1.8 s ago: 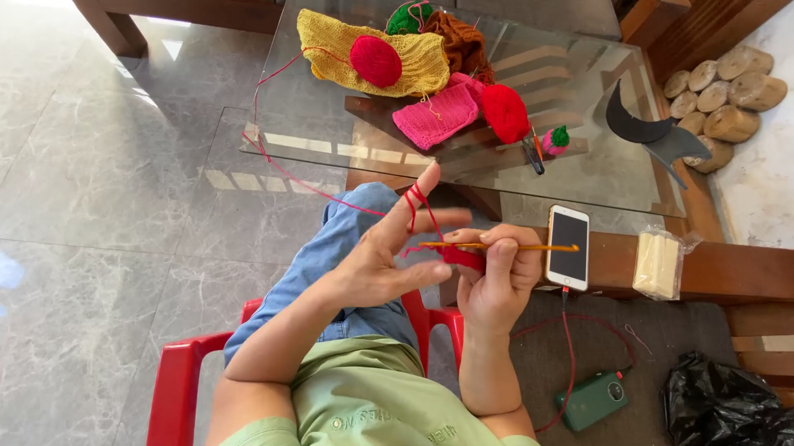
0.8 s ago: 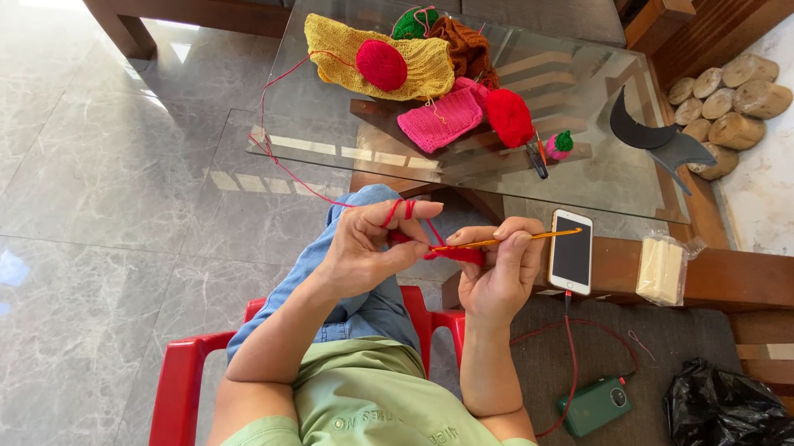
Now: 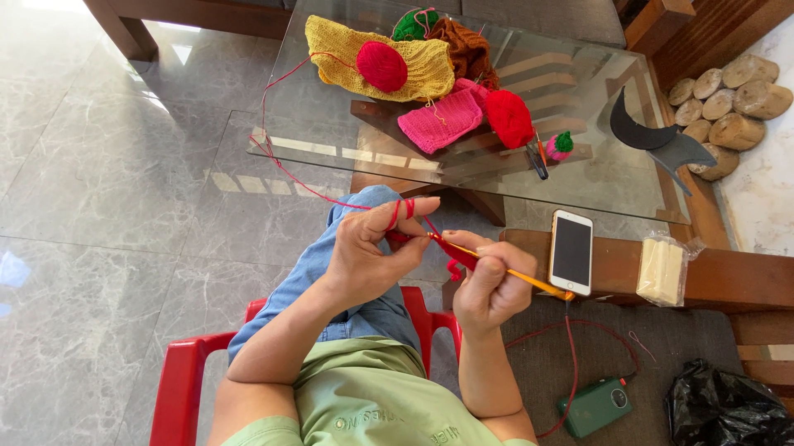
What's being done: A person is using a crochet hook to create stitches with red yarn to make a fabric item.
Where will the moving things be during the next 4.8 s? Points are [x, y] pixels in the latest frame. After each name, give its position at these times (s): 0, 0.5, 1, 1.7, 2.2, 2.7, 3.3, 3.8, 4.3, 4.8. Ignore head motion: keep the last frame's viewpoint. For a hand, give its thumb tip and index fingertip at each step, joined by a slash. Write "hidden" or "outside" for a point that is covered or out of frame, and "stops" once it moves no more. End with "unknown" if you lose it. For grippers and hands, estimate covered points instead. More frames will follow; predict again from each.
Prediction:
orange crochet hook: [500, 266] [490, 258] [487, 248] [500, 244] [504, 267] [502, 271] [493, 261] [513, 289] [517, 259] [484, 263]
red crochet strip in progress: [455, 253] [457, 244] [450, 250] [474, 261] [471, 285] [474, 263] [451, 255] [442, 259] [452, 268] [450, 262]
left hand: [423, 240]/[434, 200] [432, 236]/[425, 183] [432, 237]/[432, 202] [421, 264]/[394, 262] [423, 221]/[395, 234] [458, 255]/[419, 159] [446, 250]/[407, 157] [439, 248]/[436, 189] [446, 258]/[445, 190] [459, 248]/[447, 178]
right hand: [498, 261]/[483, 256] [498, 261]/[482, 249] [506, 250]/[489, 246] [526, 234]/[505, 235] [528, 253]/[505, 259] [509, 273]/[496, 260] [503, 269]/[484, 252] [518, 293]/[501, 274] [536, 265]/[512, 256] [474, 255]/[465, 243]

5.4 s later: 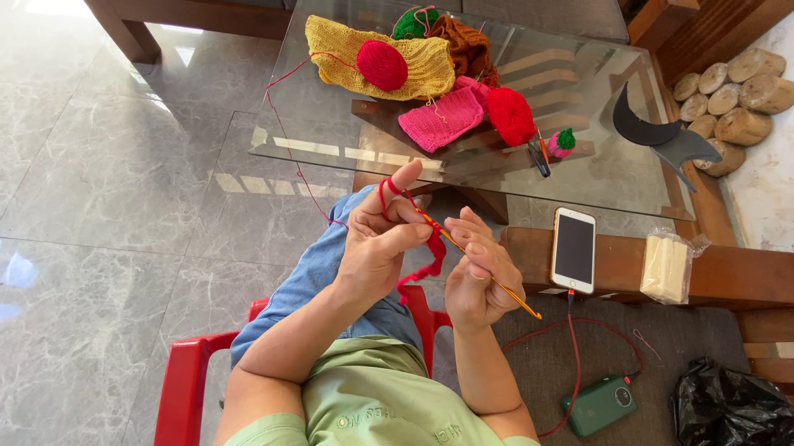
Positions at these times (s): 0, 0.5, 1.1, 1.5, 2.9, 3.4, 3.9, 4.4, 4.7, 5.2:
orange crochet hook: [478, 261] [498, 279] [492, 239] [510, 247] [503, 260] [497, 239] [498, 234] [504, 242] stops
red crochet strip in progress: [435, 253] [422, 252] [446, 249] [467, 247] [471, 260] [468, 252] [458, 252] [454, 258] stops
left hand: [430, 231]/[412, 166] [419, 240]/[420, 179] [442, 234]/[436, 198] [464, 250]/[458, 219] [458, 248]/[413, 150] [465, 256]/[435, 163] [439, 258]/[433, 186] [416, 245]/[429, 202] [416, 245]/[429, 209] [416, 247]/[432, 209]
right hand: [478, 269]/[468, 248] [500, 285]/[487, 268] [519, 242]/[498, 235] [524, 243]/[500, 239] [512, 255]/[492, 254] [528, 245]/[498, 236] [524, 231]/[502, 230] [521, 238]/[500, 236] stops

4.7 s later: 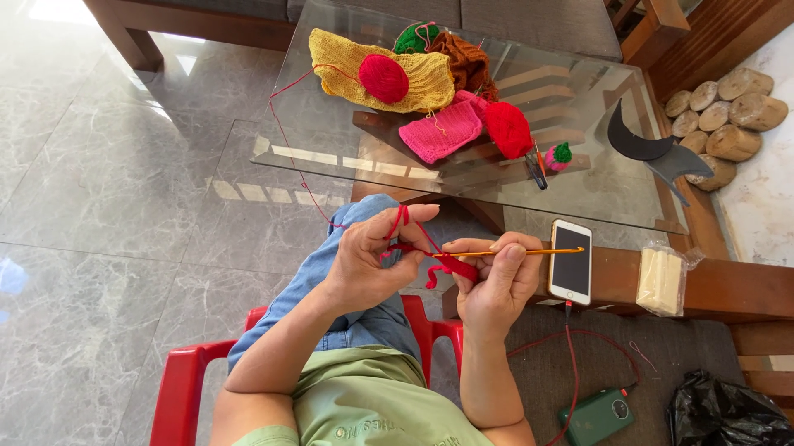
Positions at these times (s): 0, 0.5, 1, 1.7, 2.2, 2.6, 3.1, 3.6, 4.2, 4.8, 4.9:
orange crochet hook: [507, 253] [509, 254] [508, 259] [493, 293] [514, 249] [484, 250] [505, 241] [503, 267] [482, 269] [485, 255] [495, 267]
red crochet strip in progress: [457, 266] [456, 269] [456, 271] [454, 262] [461, 257] [455, 257] [460, 257] [455, 256] [455, 248] [461, 247] [459, 253]
left hand: [419, 253]/[433, 218] [420, 255]/[435, 218] [417, 254]/[434, 223] [421, 243]/[415, 191] [437, 250]/[424, 173] [445, 258]/[430, 178] [440, 256]/[438, 191] [426, 240]/[433, 188] [441, 231]/[434, 189] [449, 238]/[432, 180] [448, 241]/[432, 182]
right hand: [520, 248]/[502, 248] [523, 252]/[502, 251] [515, 253]/[496, 252] [492, 292]/[484, 278] [533, 247]/[511, 246] [494, 247]/[479, 247] [529, 240]/[507, 238] [501, 263]/[489, 257] [482, 278]/[475, 260] [493, 268]/[481, 249] [505, 279]/[493, 263]

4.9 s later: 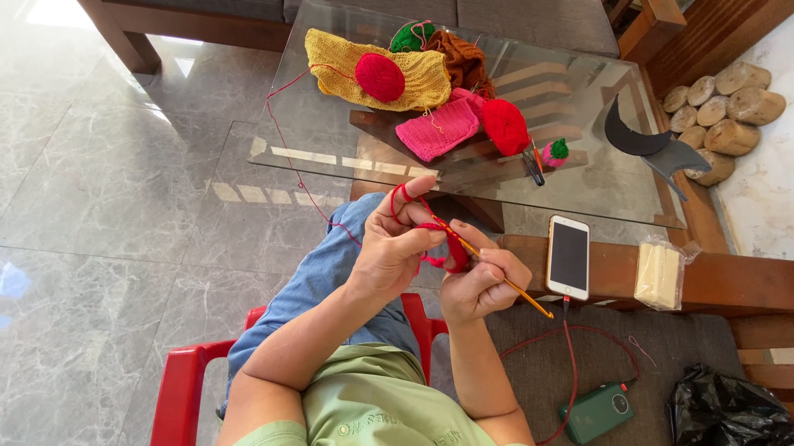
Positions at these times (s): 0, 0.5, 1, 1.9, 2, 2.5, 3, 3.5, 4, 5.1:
orange crochet hook: [491, 264] [513, 267] [493, 240] [501, 261] [502, 271] [469, 273] [509, 274] [518, 271] [488, 253] [486, 249]
red crochet strip in progress: [455, 250] [459, 256] [471, 251] [476, 271] [475, 272] [450, 263] [454, 266] [436, 276] [454, 264] [440, 249]
left hand: [444, 239]/[428, 180] [438, 239]/[428, 187] [438, 250]/[444, 209] [468, 263]/[412, 148] [470, 262]/[415, 150] [457, 254]/[404, 155] [446, 259]/[402, 159] [431, 265]/[427, 178] [449, 261]/[423, 169] [433, 240]/[404, 165]
right hand: [501, 275]/[489, 259] [528, 266]/[510, 259] [517, 242]/[495, 240] [516, 260]/[497, 258] [510, 274]/[493, 266] [454, 265]/[464, 265] [524, 283]/[507, 270] [526, 272]/[508, 268] [510, 255]/[493, 248] [501, 256]/[480, 242]

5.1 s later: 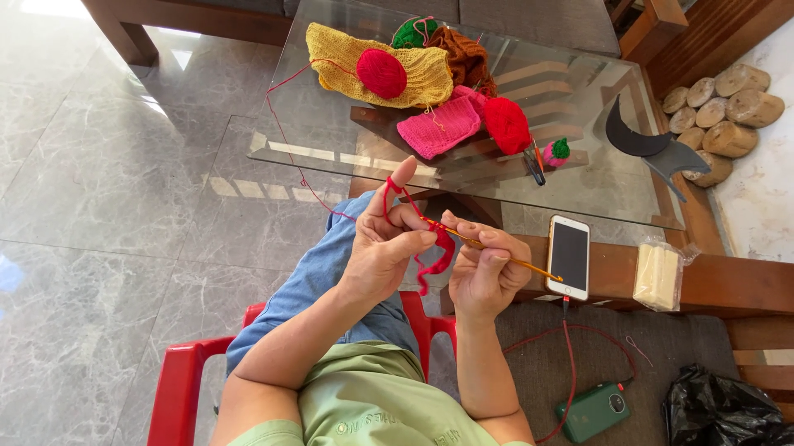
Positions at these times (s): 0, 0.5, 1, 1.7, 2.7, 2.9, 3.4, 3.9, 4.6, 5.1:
orange crochet hook: [490, 249] [507, 265] [513, 257] [489, 234] [494, 257] [498, 228] [495, 238] [499, 246] [471, 258] [485, 253]
red crochet strip in progress: [443, 248] [420, 265] [429, 258] [455, 243] [466, 242] [461, 244] [456, 255] [456, 256] [450, 240] [456, 243]
left hand: [437, 239]/[407, 163] [416, 257]/[430, 186] [433, 262]/[434, 197] [454, 239]/[432, 182] [453, 247]/[447, 196] [441, 252]/[439, 208] [418, 254]/[429, 225] [418, 252]/[432, 219] [437, 231]/[428, 193] [427, 231]/[420, 198]
right hand: [505, 256]/[484, 242] [520, 272]/[496, 260] [531, 259]/[507, 253] [506, 235]/[484, 231] [503, 262]/[493, 251] [525, 228]/[505, 227] [509, 232]/[491, 233] [509, 238]/[491, 237] [469, 261]/[465, 241] [481, 250]/[473, 242]

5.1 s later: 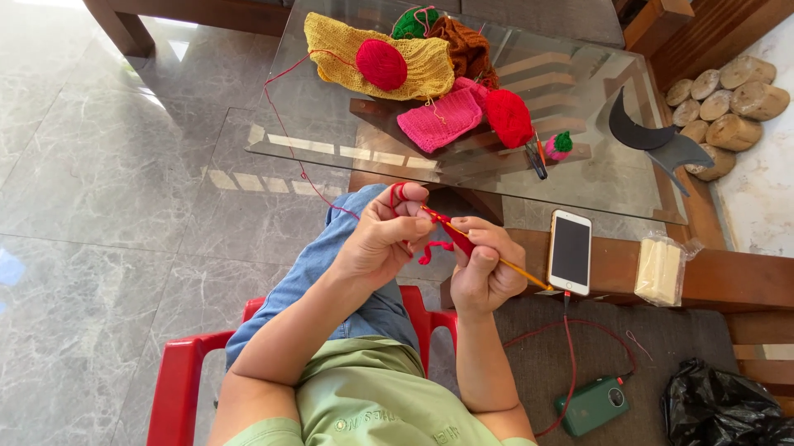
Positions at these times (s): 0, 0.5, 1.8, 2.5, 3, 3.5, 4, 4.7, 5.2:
orange crochet hook: [488, 249] [502, 235] [515, 247] [481, 260] [497, 259] [518, 277] [513, 247] [512, 248] [492, 249]
red crochet strip in progress: [458, 239] [459, 253] [495, 261] [456, 255] [447, 252] [442, 258] [438, 270] [442, 266] [453, 249]
left hand: [428, 227]/[421, 193] [429, 244]/[428, 225] [420, 222]/[414, 188] [461, 252]/[402, 150] [444, 246]/[405, 149] [438, 250]/[418, 159] [435, 262]/[438, 174] [438, 253]/[432, 185] [457, 247]/[436, 167]
right hand: [483, 247]/[475, 238] [522, 229]/[502, 234] [546, 243]/[519, 243] [472, 254]/[472, 249] [511, 268]/[491, 255] [530, 286]/[512, 275] [537, 252]/[513, 249] [537, 252]/[515, 249] [502, 253]/[483, 245]

